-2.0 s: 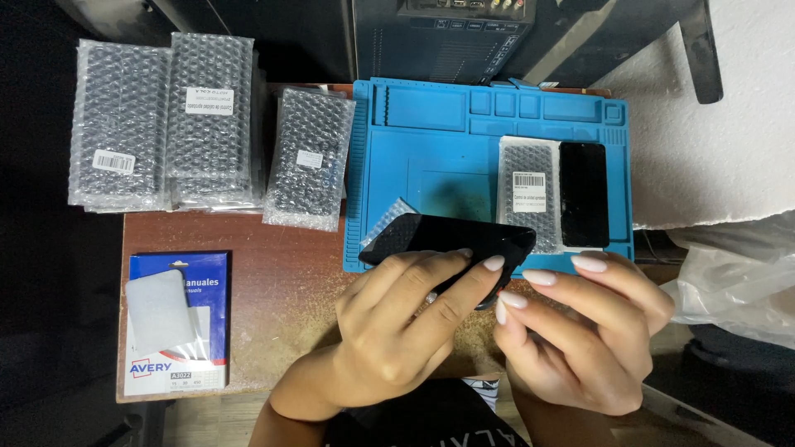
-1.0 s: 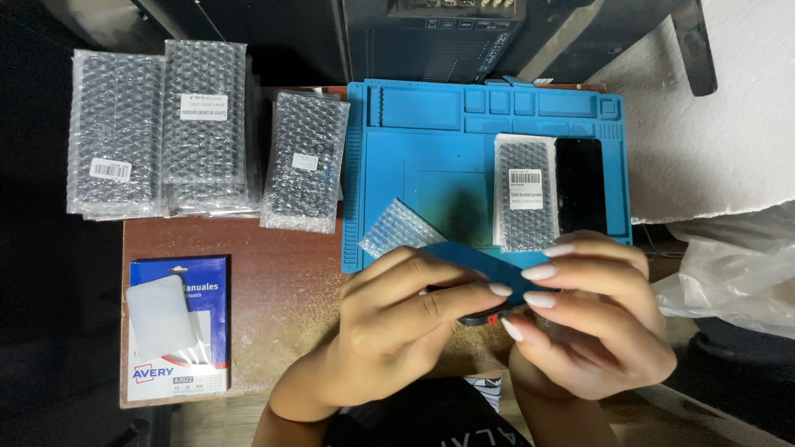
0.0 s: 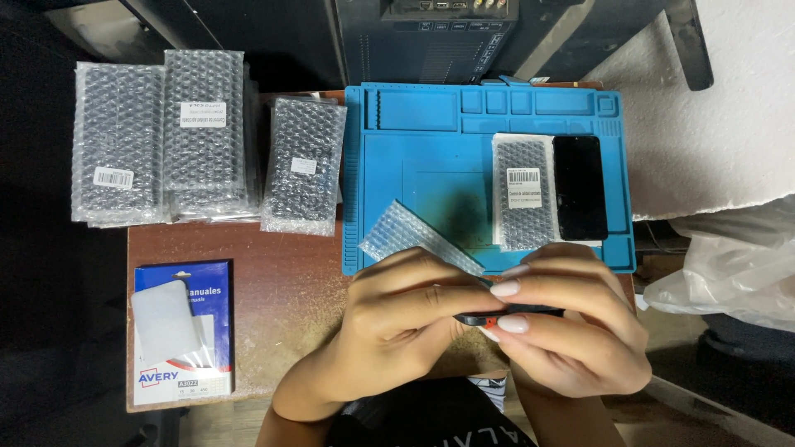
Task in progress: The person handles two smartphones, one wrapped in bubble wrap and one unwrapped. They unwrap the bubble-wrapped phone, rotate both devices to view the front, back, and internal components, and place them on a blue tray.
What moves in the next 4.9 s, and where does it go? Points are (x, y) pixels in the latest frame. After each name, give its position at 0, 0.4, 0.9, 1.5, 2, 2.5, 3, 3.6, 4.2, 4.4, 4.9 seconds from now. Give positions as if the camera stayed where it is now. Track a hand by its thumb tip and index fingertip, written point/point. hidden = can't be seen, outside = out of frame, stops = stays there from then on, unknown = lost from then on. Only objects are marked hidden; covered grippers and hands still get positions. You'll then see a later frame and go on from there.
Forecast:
black smartphone screen assembly: (494, 307) (493, 307) (491, 303) (487, 300) (478, 306) (480, 309) (492, 300) (491, 298) (476, 306) stops
left hand: (472, 302)/(498, 299) (472, 298)/(498, 294) (476, 302)/(497, 288) (443, 294)/(488, 285) (451, 291)/(486, 288) (448, 294)/(491, 291) (451, 294)/(489, 291) (442, 291)/(485, 291) (460, 295)/(485, 290) (454, 295)/(485, 290) (471, 305)/(489, 297)
right hand: (488, 316)/(507, 315) (488, 315)/(503, 314) (482, 306)/(497, 308) (490, 309)/(505, 300) (489, 314)/(491, 291) (493, 317)/(492, 297) (505, 318)/(499, 309) (498, 315)/(500, 308) (487, 310)/(490, 300) (488, 313)/(489, 302) (489, 321)/(491, 305)

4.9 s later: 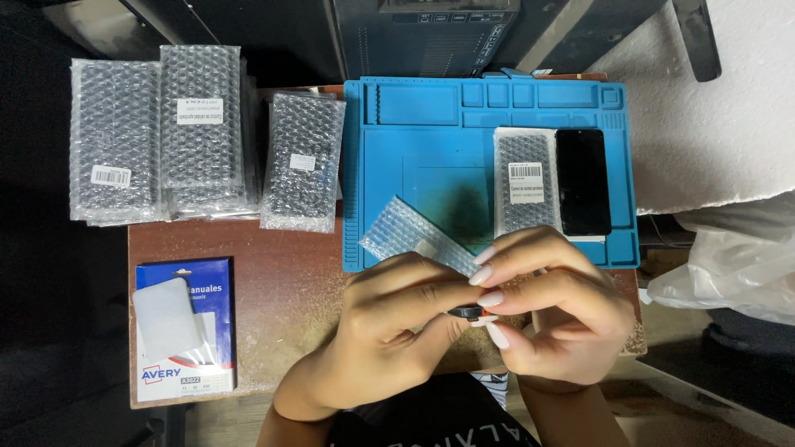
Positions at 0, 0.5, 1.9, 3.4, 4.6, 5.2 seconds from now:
black smartphone screen assembly: (475, 309) (474, 311) (473, 310) (448, 242) stops
left hand: (470, 303)/(488, 294) (473, 301)/(487, 292) (473, 303)/(487, 294) (433, 292)/(486, 286) (439, 283)/(495, 286) (438, 290)/(489, 286)

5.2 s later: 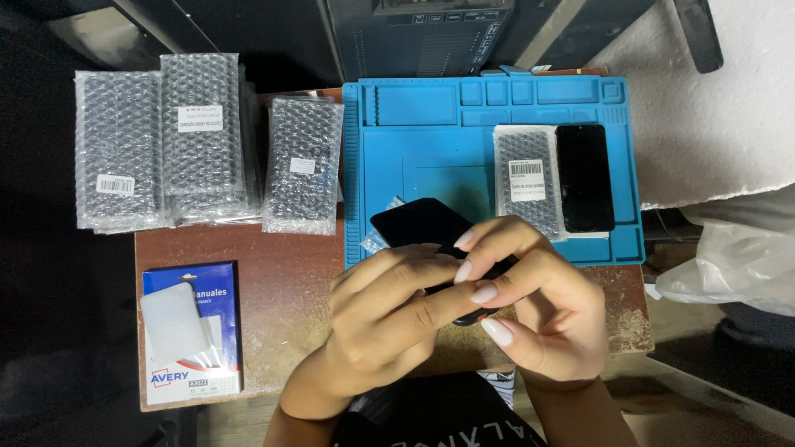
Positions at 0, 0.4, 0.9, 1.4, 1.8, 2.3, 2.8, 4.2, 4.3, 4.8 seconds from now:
black smartphone screen assembly: (441, 242) (439, 244) (438, 246) (467, 281) (439, 283) (505, 273) (511, 243) (473, 272) (470, 272) (460, 235)
left hand: (432, 292)/(484, 286) (428, 294)/(483, 289) (427, 301)/(481, 289) (451, 278)/(468, 266) (453, 281)/(459, 266) (509, 314)/(501, 225) (443, 261)/(467, 240) (450, 217)/(441, 219) (444, 218)/(437, 218) (347, 238)/(382, 226)
right hand: (491, 317)/(485, 302) (496, 320)/(489, 304) (489, 311)/(489, 304) (455, 290)/(472, 282) (441, 274)/(455, 271) (559, 232)/(564, 235) (627, 224)/(626, 217) (527, 331)/(559, 321) (533, 339)/(556, 314) (526, 305)/(575, 230)

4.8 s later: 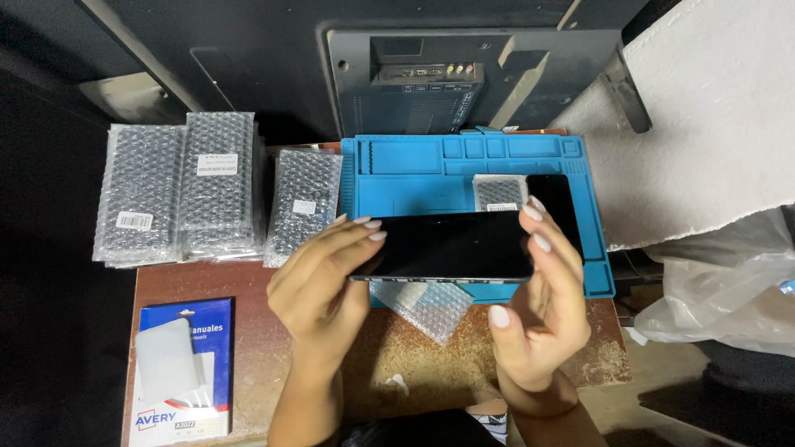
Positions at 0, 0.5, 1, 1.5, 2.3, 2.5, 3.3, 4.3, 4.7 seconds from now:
black smartphone screen assembly: (445, 248) (461, 278) (452, 270) (455, 258) (459, 287) (467, 307) (453, 320) (438, 313) (464, 303)
left hand: (350, 255)/(380, 243) (382, 279)/(403, 273) (383, 300)/(399, 286) (421, 293)/(438, 278) (436, 307)/(456, 291) (458, 323)/(466, 299) (452, 323)/(443, 294) (454, 315)/(461, 251) (464, 306)/(462, 272)
right hand: (501, 304)/(535, 241) (527, 312)/(556, 281) (496, 266)/(500, 265) (451, 299)/(470, 285) (483, 306)/(494, 298) (507, 297)/(508, 286) (484, 338)/(506, 316) (451, 368)/(481, 300) (467, 321)/(475, 291)

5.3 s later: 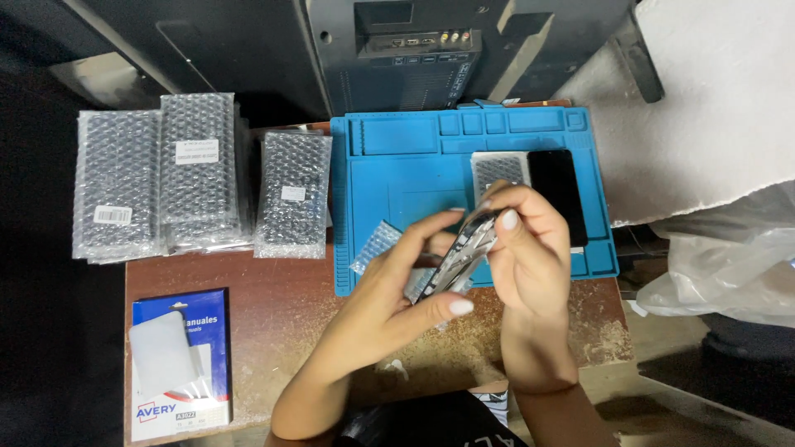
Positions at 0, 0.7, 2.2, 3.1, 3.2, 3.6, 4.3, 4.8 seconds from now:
black smartphone screen assembly: (462, 255) (491, 244) (525, 298) (435, 292) (408, 288) (388, 282) (427, 285) (439, 257)
clear bubble wrap sleeve: (379, 252) (379, 252) (409, 286) (395, 290) (388, 291) (378, 286) (426, 285) (436, 253)
left hand: (470, 305)/(461, 216) (496, 310)/(442, 207) (418, 315)/(417, 259) (421, 313)/(385, 257) (421, 311)/(378, 257) (400, 292)/(365, 259) (421, 303)/(417, 292) (410, 280)/(412, 261)
right hand: (505, 215)/(489, 212) (596, 244)/(508, 156) (559, 304)/(583, 268) (431, 298)/(480, 286) (416, 297)/(423, 284) (361, 304)/(374, 282) (438, 284)/(469, 234) (473, 266)/(466, 267)

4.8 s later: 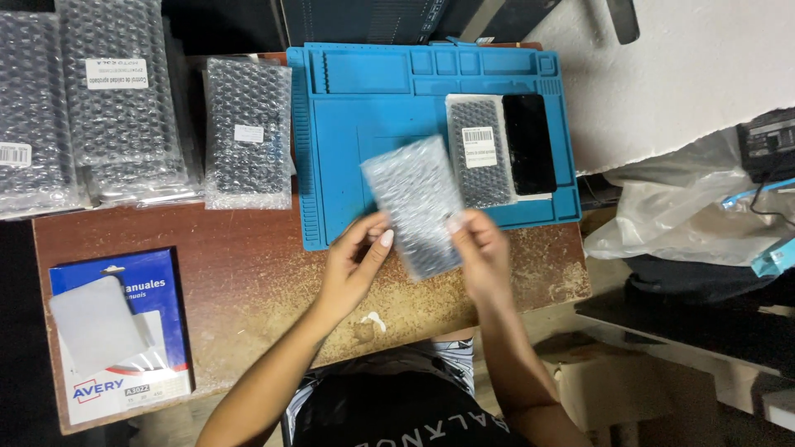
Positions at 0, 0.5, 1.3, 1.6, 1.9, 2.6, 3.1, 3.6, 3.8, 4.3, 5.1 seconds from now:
black smartphone screen assembly: (419, 211) (535, 145) (534, 152) stops
clear bubble wrap sleeve: (416, 207) (535, 143) (534, 152) stops
bubble-wrapped phone with small white label: (248, 134) (248, 134) (248, 134) (248, 134) (258, 120) (445, 112) (402, 154) (418, 162) (422, 166) (415, 171) (404, 147)
left hand: (391, 236)/(392, 216) (391, 233)/(398, 226) (333, 207)/(336, 203) (307, 174)/(264, 153) (301, 145)/(230, 110) (451, 168)/(437, 74) (401, 153)/(388, 135) (408, 151)/(399, 145) (411, 148)/(405, 144) (414, 152)/(405, 156) (411, 146)/(387, 160)
right hand: (454, 219)/(446, 221) (568, 143)/(560, 151) (463, 187)/(451, 198) (372, 206)/(386, 218) (373, 199)/(392, 202) (464, 135)/(460, 109) (431, 151)/(427, 117) (456, 146)/(448, 120) (463, 142)/(450, 114) (469, 137)/(449, 126) (433, 136)/(424, 117)

